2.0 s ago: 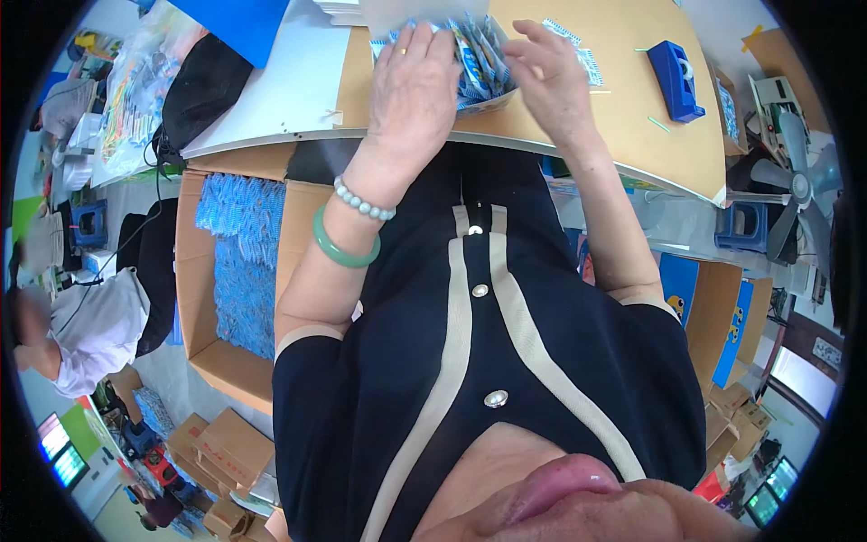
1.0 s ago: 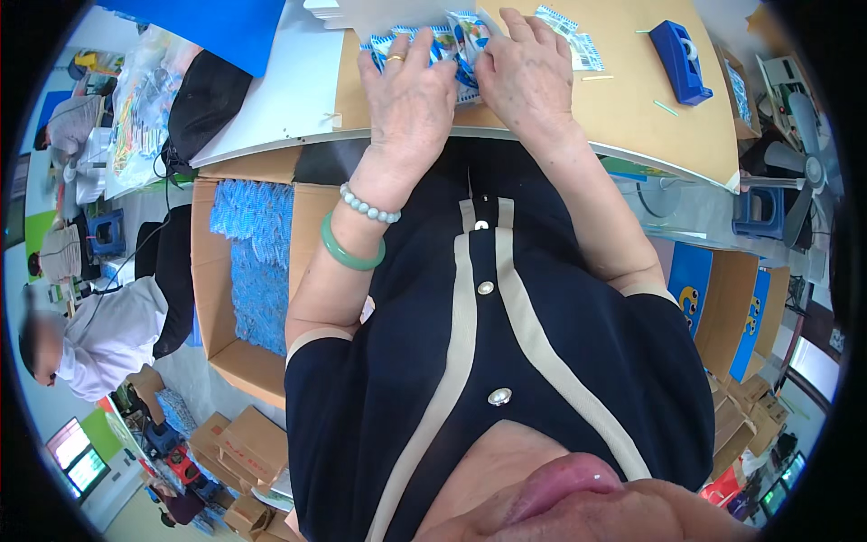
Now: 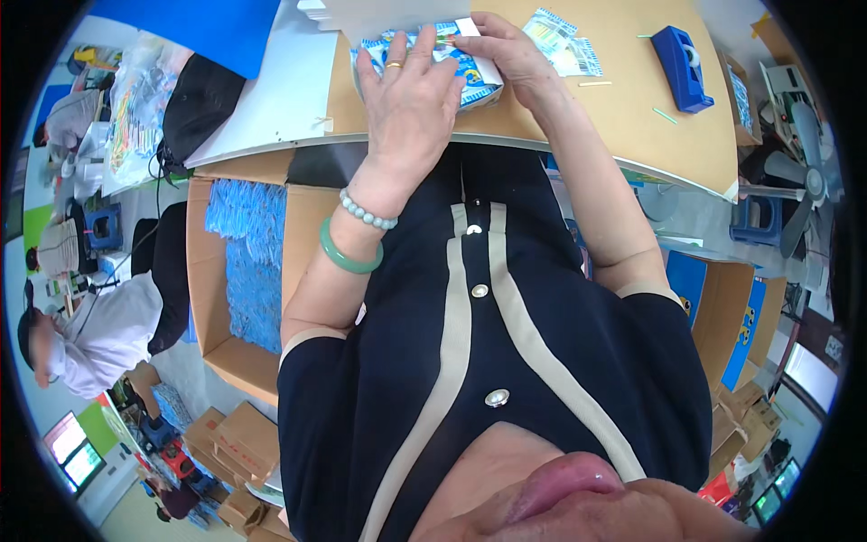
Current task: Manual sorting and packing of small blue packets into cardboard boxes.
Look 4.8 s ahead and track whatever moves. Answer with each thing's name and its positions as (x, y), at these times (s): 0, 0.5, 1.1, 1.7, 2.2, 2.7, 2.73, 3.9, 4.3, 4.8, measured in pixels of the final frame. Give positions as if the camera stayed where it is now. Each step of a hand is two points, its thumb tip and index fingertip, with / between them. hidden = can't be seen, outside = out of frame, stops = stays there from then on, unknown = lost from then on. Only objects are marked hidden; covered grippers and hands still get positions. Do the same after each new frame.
small white and blue printed cardboard box: (436, 62) (427, 69) (433, 68) (439, 67) (441, 70) (439, 71) (438, 68) (448, 77) (442, 79) (450, 81)
bunch of small blue packets: (442, 64) (438, 69) (439, 70) (442, 75) (447, 90) (444, 105) (441, 99) hidden hidden hidden
left hand: (454, 82)/(444, 55) (394, 46)/(365, 39) (398, 46)/(388, 24) (409, 44)/(407, 26) (419, 52)/(383, 24) (392, 50)/(395, 27) (391, 50)/(396, 26) (383, 84)/(415, 62) (399, 120)/(422, 77) (426, 116)/(443, 67)
right hand: (455, 41)/(455, 25) (456, 42)/(464, 18) (463, 44)/(444, 8) (467, 45)/(455, 23) (462, 46)/(445, 33) (465, 40)/(448, 33) (465, 39)/(448, 32) (473, 49)/(455, 41) (484, 65)/(455, 43) (497, 70)/(473, 48)

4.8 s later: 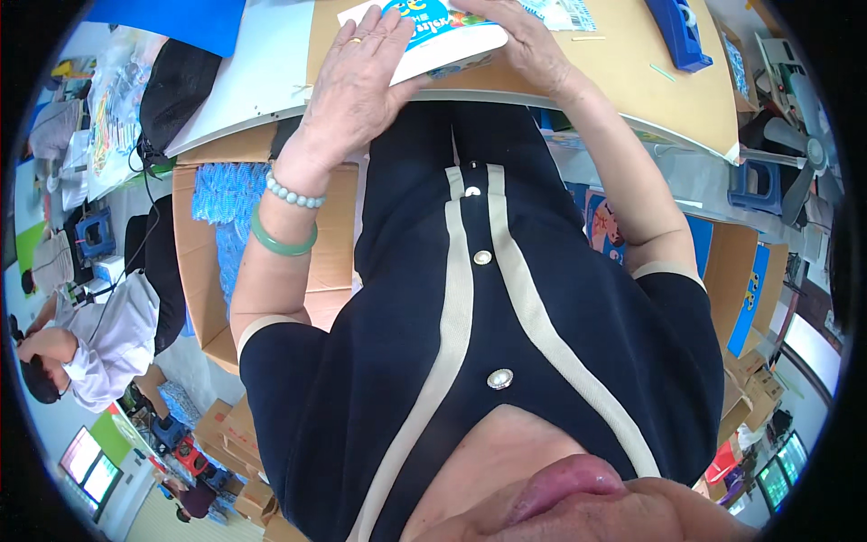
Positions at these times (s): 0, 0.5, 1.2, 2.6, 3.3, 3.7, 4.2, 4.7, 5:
small white and blue printed cardboard box: (433, 37) (418, 34) (400, 30) (403, 29) (404, 12) stops
left hand: (410, 75)/(425, 23) (389, 53)/(410, 17) (363, 58)/(375, 10) (388, 46)/(394, 8) (409, 44)/outside (417, 35)/outside (417, 37)/(390, 1) (416, 33)/outside (408, 37)/outside
right hand: (483, 25)/(456, 3) (484, 42)/(446, 3) (446, 43)/(424, 11) (438, 41)/(420, 10) (616, 4)/outside (685, 50)/(684, 53) (684, 51)/(683, 51) (699, 58)/(696, 60) (701, 60)/(697, 60)

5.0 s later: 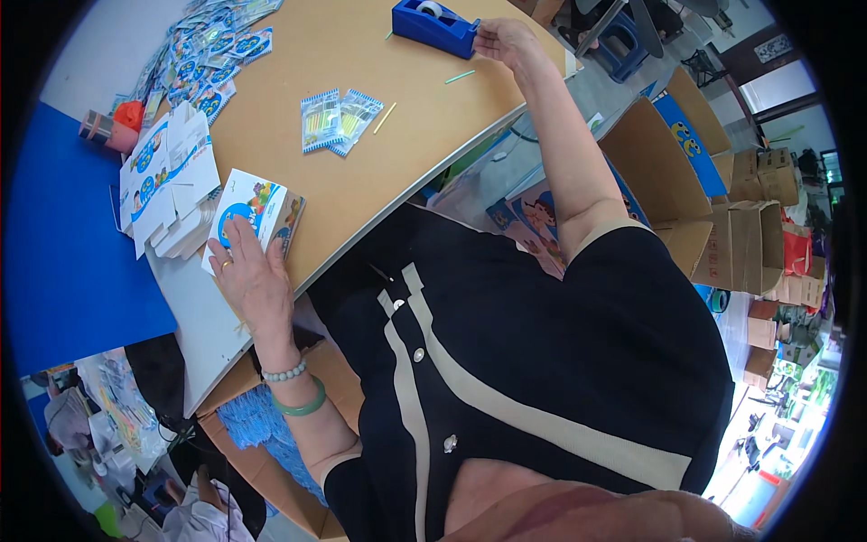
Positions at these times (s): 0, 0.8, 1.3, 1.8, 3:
small white and blue printed cardboard box: (255, 220) (247, 211) (244, 221) (244, 227) (256, 255)
piece of clear tape: (477, 33) (486, 60) (274, 222) (277, 224) hidden
left hand: (272, 239)/(236, 220) (282, 225)/(247, 218) (280, 227)/(250, 220) (280, 240)/(268, 232) (269, 275)/(224, 258)
right hand: (478, 23)/(476, 26) (474, 43)/(474, 49) (271, 218)/(269, 217) (274, 219)/(279, 212) (300, 281)/(248, 234)

